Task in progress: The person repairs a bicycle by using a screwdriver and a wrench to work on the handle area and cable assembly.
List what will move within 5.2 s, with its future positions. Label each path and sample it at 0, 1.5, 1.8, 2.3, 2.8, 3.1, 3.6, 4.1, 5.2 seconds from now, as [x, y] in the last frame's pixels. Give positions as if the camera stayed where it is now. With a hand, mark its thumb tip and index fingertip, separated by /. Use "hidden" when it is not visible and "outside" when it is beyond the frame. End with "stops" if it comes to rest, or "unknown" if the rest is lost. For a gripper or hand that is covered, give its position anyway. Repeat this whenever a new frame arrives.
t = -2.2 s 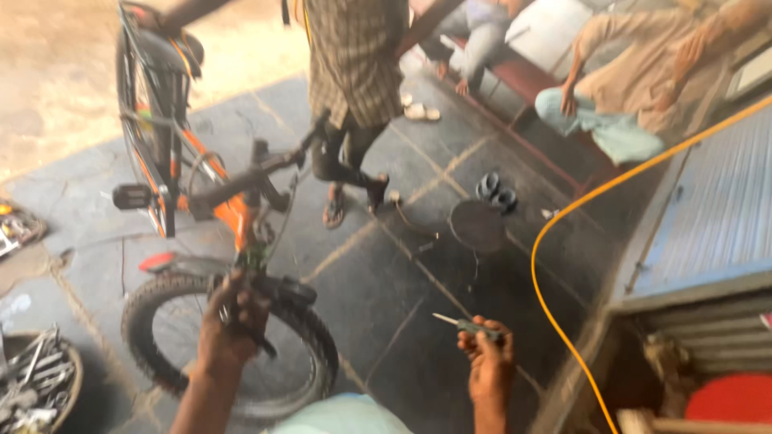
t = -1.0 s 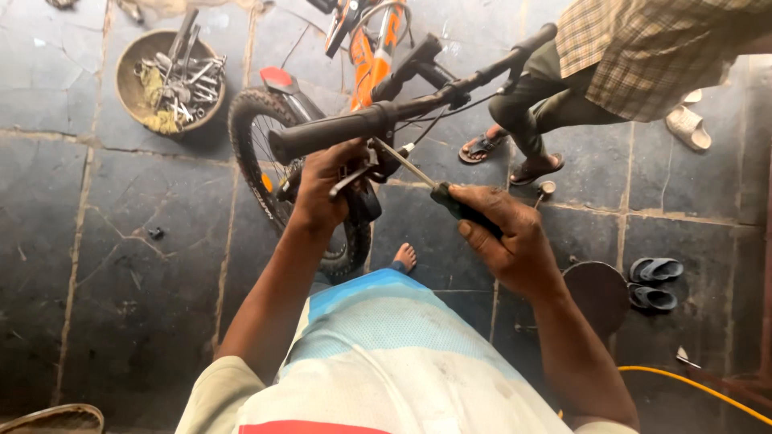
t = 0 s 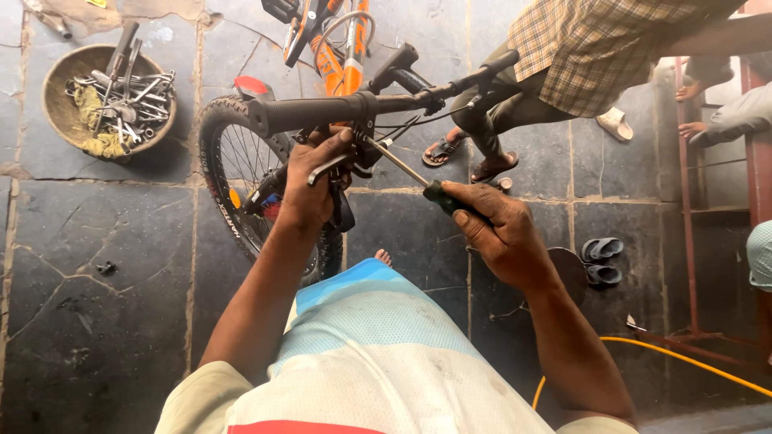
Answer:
green-handled screwdriver: [432, 190] [412, 162] [436, 171] [435, 179] [430, 173] [435, 179] [437, 180] stops
left hand: [343, 131]/[350, 132] [357, 142]/[367, 142] [359, 145]/[368, 149] stops
right hand: [455, 215]/[446, 186] [448, 191]/[425, 163] [468, 195]/[453, 161] [465, 202]/[448, 160] [461, 194]/[436, 162] [455, 195]/[443, 171] [458, 197]/[444, 170] [462, 197]/[446, 173] [462, 202]/[445, 181]

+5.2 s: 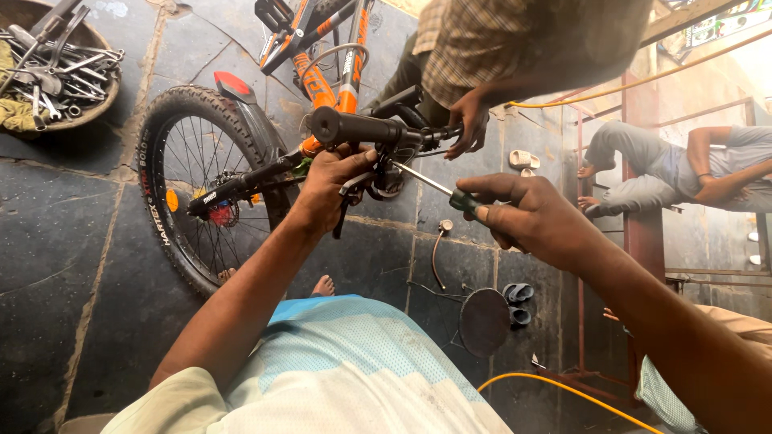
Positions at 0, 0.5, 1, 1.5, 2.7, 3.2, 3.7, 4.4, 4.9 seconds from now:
green-handled screwdriver: [456, 197] [454, 202] [461, 202] [456, 203] [444, 176] [444, 176] [447, 185] [461, 199] [464, 203]
black brake lever with metal clamp: [349, 198] [348, 199] [349, 204] [348, 199] [332, 188] [333, 187] [343, 196] [354, 200] [362, 202]
left hand: [370, 152]/[376, 156] [368, 152]/[374, 156] [371, 156]/[375, 162] [368, 152]/[371, 157] [349, 137]/[352, 139] [350, 137]/[353, 139] [357, 145]/[365, 151] [377, 154]/[380, 156] [379, 166]/[386, 161]
right hand: [480, 214]/[458, 192] [479, 219]/[459, 195] [486, 219]/[466, 194] [475, 220]/[460, 189] [462, 191]/[450, 168] [474, 202]/[453, 162] [478, 211]/[458, 170] [486, 224]/[464, 193] [480, 216]/[468, 187]

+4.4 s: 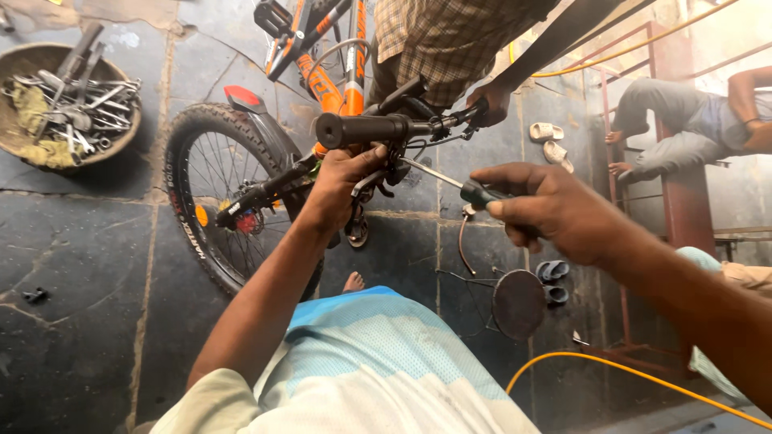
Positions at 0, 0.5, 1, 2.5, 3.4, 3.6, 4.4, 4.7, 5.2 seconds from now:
green-handled screwdriver: [468, 189] [470, 193] [473, 199] [463, 196] [459, 179] [468, 194] [471, 201] [460, 192] [481, 198]
black brake lever with metal clamp: [362, 197] [370, 198] [371, 202] [373, 198] [370, 190] [368, 190] [369, 192] [370, 195] [380, 196]
left hand: [381, 149]/[385, 150] [385, 161]/[393, 155] [390, 166]/[397, 155] [392, 157]/[398, 151] [389, 150]/[392, 152] [387, 149]/[390, 146] [388, 148]/[391, 147] [391, 155]/[397, 147] [397, 165]/[403, 159]
right hand: [494, 214]/[471, 183] [486, 206]/[474, 177] [491, 213]/[481, 186] [492, 220]/[471, 199] [491, 207]/[468, 179] [489, 215]/[471, 175] [491, 219]/[470, 184] [492, 223]/[467, 196] [503, 225]/[478, 201]

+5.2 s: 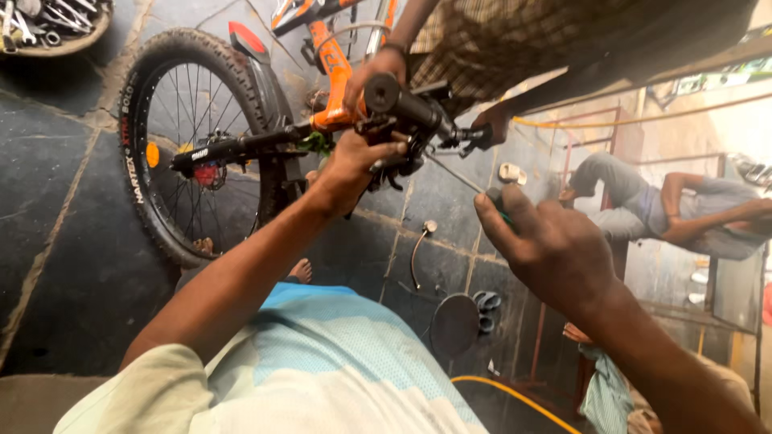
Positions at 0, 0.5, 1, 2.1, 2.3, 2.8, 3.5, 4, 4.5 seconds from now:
green-handled screwdriver: [485, 195] [482, 201] [442, 248] [376, 227] [383, 225] [403, 256] [444, 345] [443, 388] [392, 430]
black brake lever with metal clamp: [375, 177] [358, 195] [358, 198] [373, 213] [393, 219] [435, 255] [483, 336] [458, 351] [453, 340]
left hand: [400, 148]/[405, 144] [371, 157]/[392, 147] [337, 160]/[377, 154] [362, 222]/[371, 215] [377, 225]/[383, 223] [423, 249]/[420, 249] [474, 331]/[467, 323] [447, 327]/[444, 340] [448, 333]/[443, 339]
right hand: [501, 226]/[482, 197] [494, 226]/[489, 191] [413, 254]/[407, 247] [369, 228]/[356, 218] [375, 227]/[361, 219] [395, 252]/[395, 247] [438, 336]/[437, 327] [445, 381]/[440, 368] [395, 423]/[393, 411]

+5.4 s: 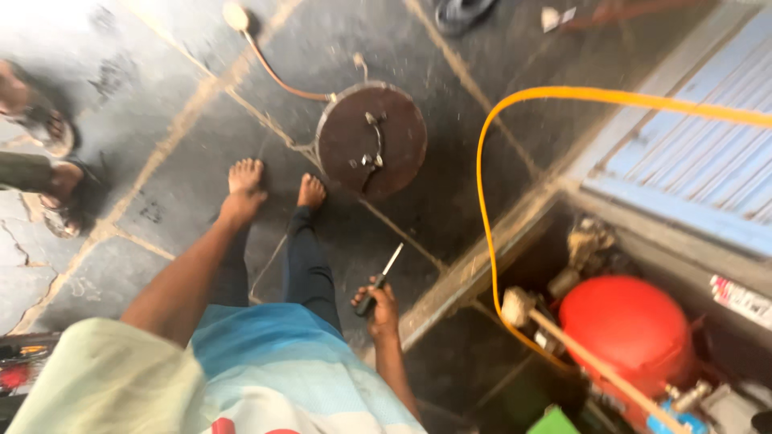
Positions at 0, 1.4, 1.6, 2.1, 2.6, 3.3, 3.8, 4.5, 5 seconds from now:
green-handled screwdriver: [379, 281] outside outside outside outside outside outside outside outside
left hand: [277, 187]/[263, 151] outside outside outside outside outside outside outside outside
right hand: [371, 285]/[372, 277] outside/[27, 428] outside outside outside outside outside outside outside

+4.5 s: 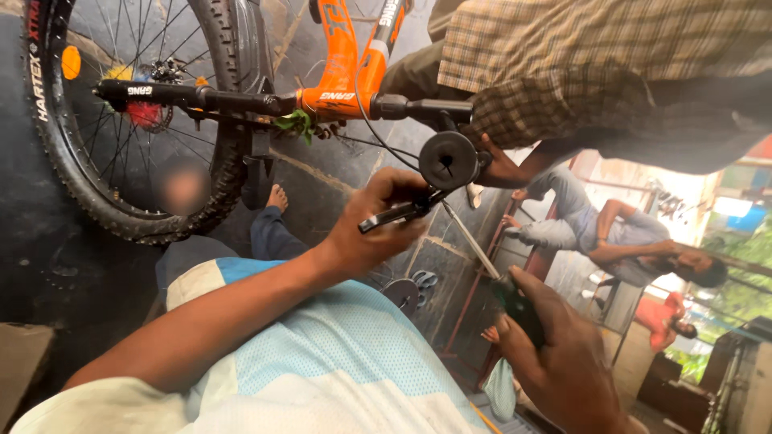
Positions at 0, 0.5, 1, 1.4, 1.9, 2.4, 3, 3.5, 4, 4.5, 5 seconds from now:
green-handled screwdriver: [499, 282] [493, 291] [498, 275] [492, 290] [498, 270] [517, 283] [519, 260] [535, 254] [557, 247] [426, 291] [374, 255]
left hand: [428, 220]/[414, 184] [421, 184]/[412, 185] [420, 178]/[421, 178] [423, 179]/[421, 184] [427, 177]/[425, 180] [443, 183]/[438, 187] [455, 166]/[446, 172] [477, 165]/[462, 173] [478, 146]/[466, 150] [93, 247]/[73, 260] [128, 205]/[108, 205]
right hand: [510, 324]/[520, 274] [508, 334]/[507, 283] [524, 312]/[516, 264] [515, 341]/[512, 288] [512, 316]/[514, 263] [539, 322]/[535, 274] [544, 306]/[537, 259] [558, 288]/[545, 250] [561, 281]/[569, 245] [431, 303]/[437, 284] [378, 272]/[383, 250]

